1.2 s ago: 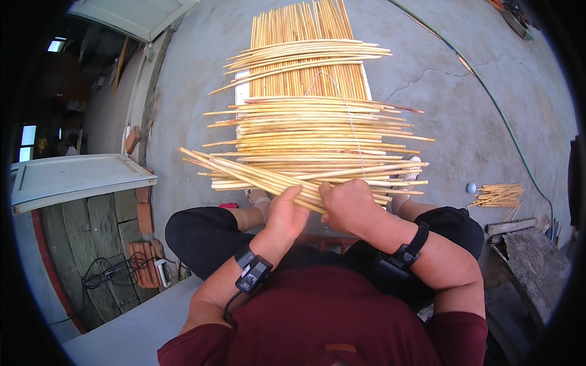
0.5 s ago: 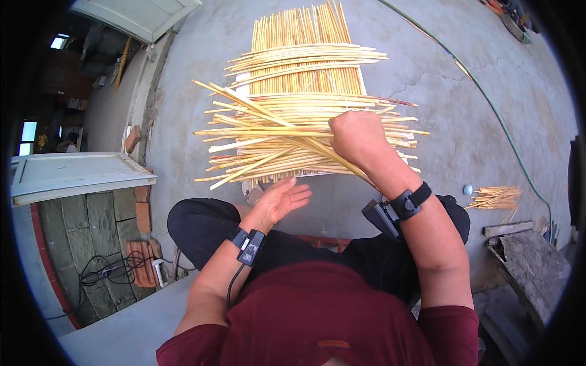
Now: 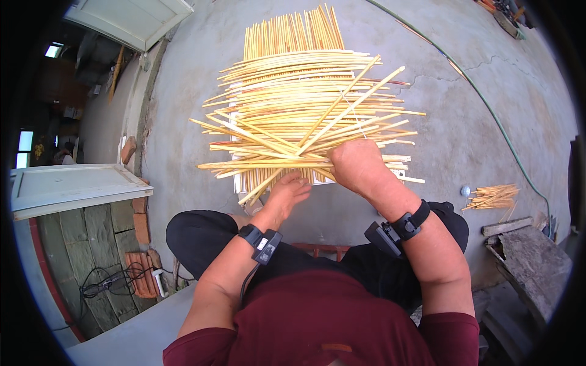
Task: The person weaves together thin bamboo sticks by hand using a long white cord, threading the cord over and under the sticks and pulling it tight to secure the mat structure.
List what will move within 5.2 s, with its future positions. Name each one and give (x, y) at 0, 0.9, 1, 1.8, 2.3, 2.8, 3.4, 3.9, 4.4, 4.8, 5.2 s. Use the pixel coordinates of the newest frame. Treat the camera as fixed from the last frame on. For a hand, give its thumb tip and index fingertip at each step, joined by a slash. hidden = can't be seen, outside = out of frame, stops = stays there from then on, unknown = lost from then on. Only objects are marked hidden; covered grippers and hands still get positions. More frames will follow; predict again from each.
bunch of loose bamboo sticks: (302, 157) (308, 118) (309, 117) (310, 118) (311, 119) (308, 140) (313, 140) (311, 139) (307, 133) (307, 141) (308, 150)
metal sewing needle: hidden hidden (505, 97) (460, 79) (461, 80) (456, 69) (482, 49) (431, 35) (428, 47) (472, 55) (517, 69)
long white cord: (359, 124) hidden hidden hidden hidden (382, 82) hidden hidden hidden (391, 69) hidden
left hand: (299, 179)/(299, 174) (295, 140)/(307, 94) (295, 140)/(308, 97) (303, 126)/(297, 94) (308, 155)/(315, 114) (299, 171)/(316, 137) (306, 173)/(322, 140) (302, 175)/(327, 146) (303, 141)/(313, 121) (313, 145)/(306, 121) (310, 160)/(306, 133)
right hand: (344, 166)/(343, 164) (439, 88)/(426, 75) (485, 89)/(474, 68) (441, 77)/(427, 62) (441, 77)/(426, 62) (436, 68)/(422, 54) (471, 47)/(460, 32) (424, 46)/(411, 37) (411, 53)/(392, 40) (450, 53)/(432, 31) (502, 61)/(492, 41)

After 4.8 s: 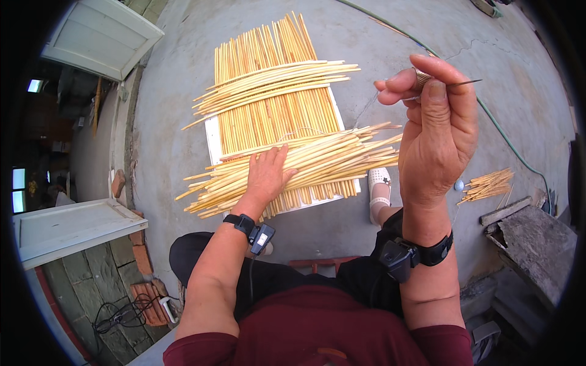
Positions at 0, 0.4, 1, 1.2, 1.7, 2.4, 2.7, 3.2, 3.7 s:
bunch of loose bamboo sticks: (288, 167) (290, 177) (288, 180) (287, 182) (283, 159) (289, 166) (291, 161) (293, 165) (287, 166)
metal sewing needle: (465, 82) (518, 85) hidden hidden hidden (428, 100) (241, 286) (231, 329) (215, 298)
long white cord: (362, 112) hidden hidden hidden hidden hidden (295, 174) (295, 186) (273, 171)
left hand: (294, 171)/(284, 146) (294, 186)/(285, 161) (293, 183)/(283, 154) (296, 205)/(299, 155) (294, 182)/(304, 159) (301, 178)/(292, 153) (277, 148)/(265, 126) (275, 162)/(263, 140) (278, 171)/(258, 148)
right hand: (437, 81)/(413, 53) (499, 75)/(486, 50) (307, 139)/(311, 135) (318, 127)/(321, 123) (332, 117)/(331, 111) (398, 122)/(372, 116) (251, 284)/(249, 290) (251, 322)/(257, 330) (231, 291)/(237, 302)

